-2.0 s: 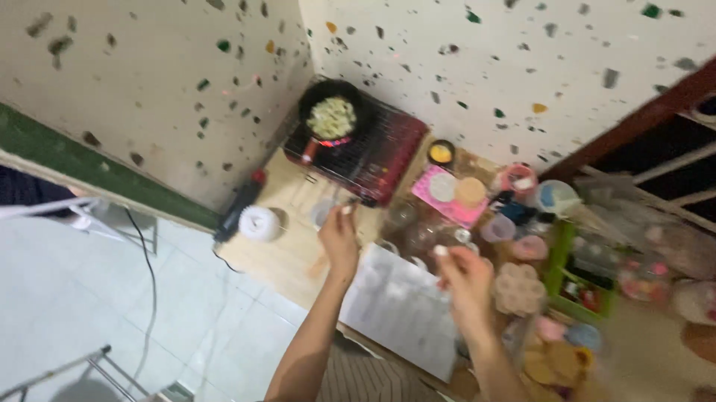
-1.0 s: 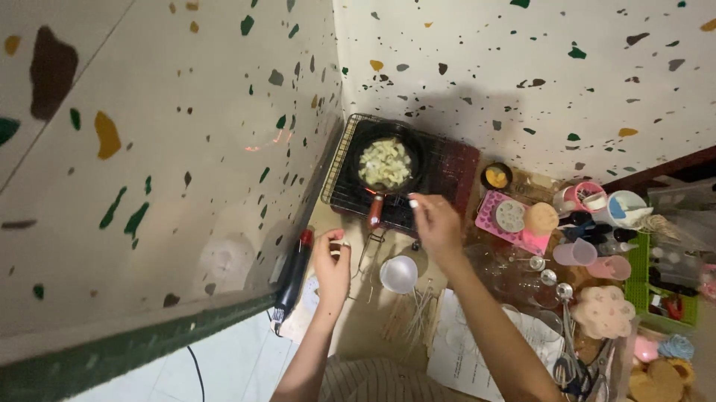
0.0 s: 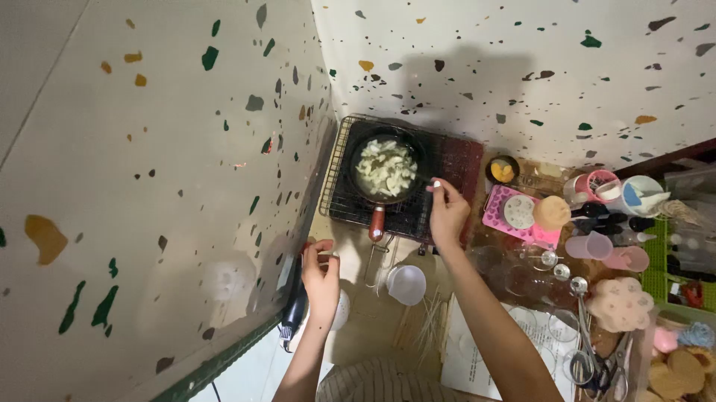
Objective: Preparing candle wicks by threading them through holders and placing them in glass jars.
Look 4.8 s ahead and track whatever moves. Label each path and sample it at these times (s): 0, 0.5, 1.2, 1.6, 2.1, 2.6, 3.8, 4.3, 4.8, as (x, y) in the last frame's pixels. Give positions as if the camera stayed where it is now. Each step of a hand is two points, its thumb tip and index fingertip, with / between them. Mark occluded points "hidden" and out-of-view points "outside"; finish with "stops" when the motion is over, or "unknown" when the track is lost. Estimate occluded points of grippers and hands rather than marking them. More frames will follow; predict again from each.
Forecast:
small metal spoon: (415, 188) (390, 195) (415, 185) (396, 198) (417, 165) (418, 159) (423, 162) (401, 200) (417, 166)
left hand: (333, 258)/(331, 244) (328, 261)/(324, 248) (334, 258)/(331, 244) (364, 243)/(365, 243) (376, 235)/(378, 237) (373, 239)/(374, 240) (337, 252)/(351, 254) stops
right hand: (438, 185)/(436, 178) (410, 204)/(409, 198) (438, 190)/(435, 186) (417, 201)/(414, 197) (431, 185)/(430, 176) (436, 182)/(435, 173) (442, 183)/(441, 174) (426, 199)/(421, 196) (428, 184)/(427, 174)

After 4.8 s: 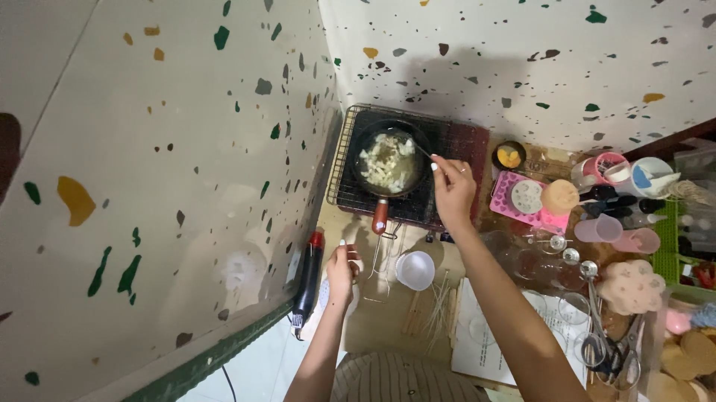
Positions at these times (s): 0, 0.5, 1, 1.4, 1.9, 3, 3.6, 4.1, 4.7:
small metal spoon: (423, 151) (402, 188) (415, 153) (410, 179) (411, 194) (420, 281) stops
white tissue: hidden hidden hidden hidden hidden hidden (517, 362) outside outside
left hand: (341, 244)/(356, 248) (342, 249)/(356, 252) (335, 256)/(350, 259) (334, 256)/(350, 261) (334, 259)/(341, 259) (319, 305)/(322, 300) (503, 337)/(496, 336) outside/(601, 392) outside
right hand: (434, 169)/(433, 159) (425, 196)/(422, 190) (428, 174)/(426, 165) (429, 188)/(427, 181) (422, 217)/(419, 205) (448, 309)/(456, 287) (528, 363)/(531, 352) outside/(588, 387) outside

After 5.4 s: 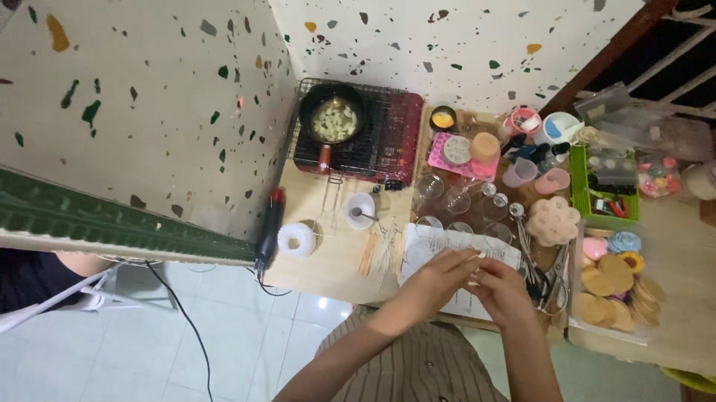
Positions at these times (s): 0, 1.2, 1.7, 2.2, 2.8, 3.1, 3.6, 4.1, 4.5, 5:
small metal spoon: (368, 217) (352, 222) (360, 204) (327, 132) (348, 97) (342, 121) (344, 112) (353, 118) (337, 131) (357, 104)
left hand: (460, 280)/(478, 259) (292, 240)/(291, 238) (288, 232)/(286, 232) (280, 227)/(277, 224) (278, 228)/(275, 225) (278, 228)/(276, 226) (276, 228)/(274, 226) stops
right hand: (477, 271)/(472, 261) (364, 232)/(360, 216) (374, 206)/(369, 202) (343, 135)/(338, 128) (364, 110)/(361, 101) (361, 119)/(358, 116) (357, 117)/(350, 109) (365, 115)/(362, 112) (347, 127)/(343, 122) (367, 106)/(365, 101)

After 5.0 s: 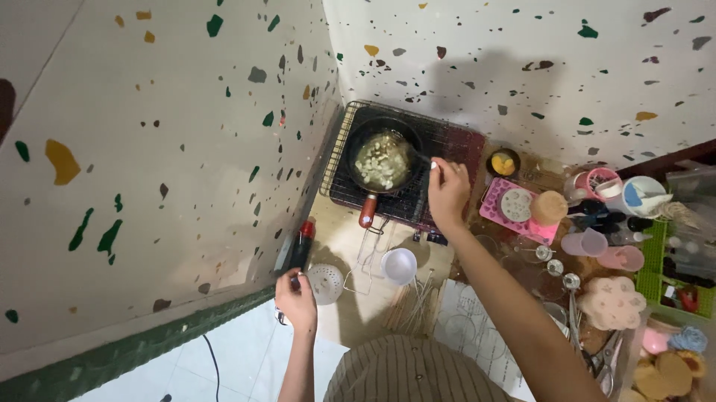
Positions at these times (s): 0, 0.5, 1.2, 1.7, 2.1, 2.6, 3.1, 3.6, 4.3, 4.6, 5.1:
small metal spoon: (421, 155) (399, 169) (428, 269) (402, 288) stops
white candle wick: hidden hidden hidden hidden hidden hidden outside outside (506, 401) (643, 260) (621, 192)
left hand: (301, 275)/(299, 270) (298, 280)/(294, 274) (292, 324)/(287, 315) (335, 330)/(337, 332) (406, 310)/(403, 312) (409, 309)/(405, 310) (453, 381)/(458, 384) outside outside (538, 335)/(535, 327) (497, 268)/(495, 268)
right hand: (435, 168)/(433, 161) (416, 196)/(412, 183) (467, 283)/(459, 276) (479, 330)/(477, 323) (468, 399)/(465, 393) outside (497, 391)/(499, 367) outside/(497, 401) outside/(521, 395) (605, 278)/(601, 272) (592, 205)/(587, 205)

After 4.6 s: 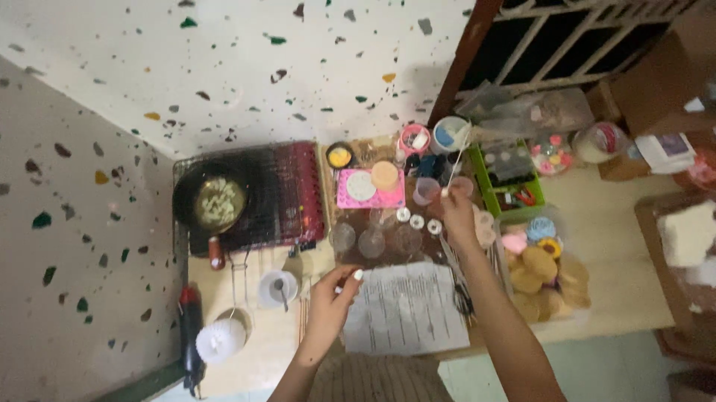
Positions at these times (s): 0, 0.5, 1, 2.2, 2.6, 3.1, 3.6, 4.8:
white candle wick: (456, 165) (444, 116) hidden (426, 141) (486, 99) (508, 170) (561, 197) (431, 331)
white roll of adhesive dots: hidden (419, 120) (419, 120) (419, 120) (419, 120) (419, 120) (420, 117) (360, 320)
left hand: (360, 279)/(363, 272) (334, 237)/(339, 237) (366, 184)/(373, 154) (396, 164)/(389, 143) (412, 157)/(416, 144) (427, 147)/(420, 144) (419, 126)/(416, 118) (345, 300)/(364, 293)
right hand: (440, 195)/(436, 192) (430, 137)/(427, 139) (434, 133)/(430, 133) (431, 148)/(439, 145) (475, 126)/(473, 126) (491, 162)/(490, 157) (530, 188)/(527, 185) (374, 362)/(372, 354)

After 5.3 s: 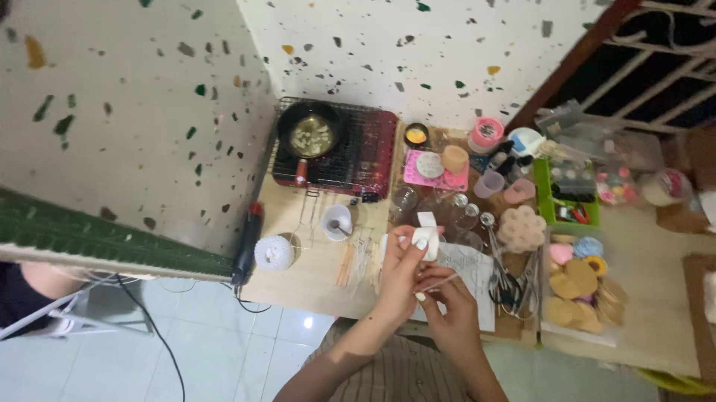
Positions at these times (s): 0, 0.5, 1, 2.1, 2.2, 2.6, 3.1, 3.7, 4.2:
white candle wick: (441, 283) (500, 253) (522, 252) (509, 269) (508, 271) (486, 272) (488, 266) (485, 244) (459, 278)
white roll of adhesive dots: (425, 241) (423, 268) (426, 279) (420, 266) (421, 266) (423, 271) (423, 264) (416, 268) (411, 274)
left hand: (418, 241)/(416, 232) (426, 282)/(435, 256) (416, 286)/(428, 251) (428, 278)/(423, 246) (429, 279)/(423, 247) (435, 284)/(427, 249) (432, 279)/(419, 236) (423, 284)/(420, 234) (418, 293)/(419, 248)
right hand: (422, 291)/(423, 284) (449, 274)/(448, 267) (465, 268)/(462, 263) (444, 259)/(448, 253) (443, 258)/(447, 252) (445, 257)/(449, 253) (445, 260)/(451, 252) (449, 264)/(446, 259) (473, 277)/(466, 275)

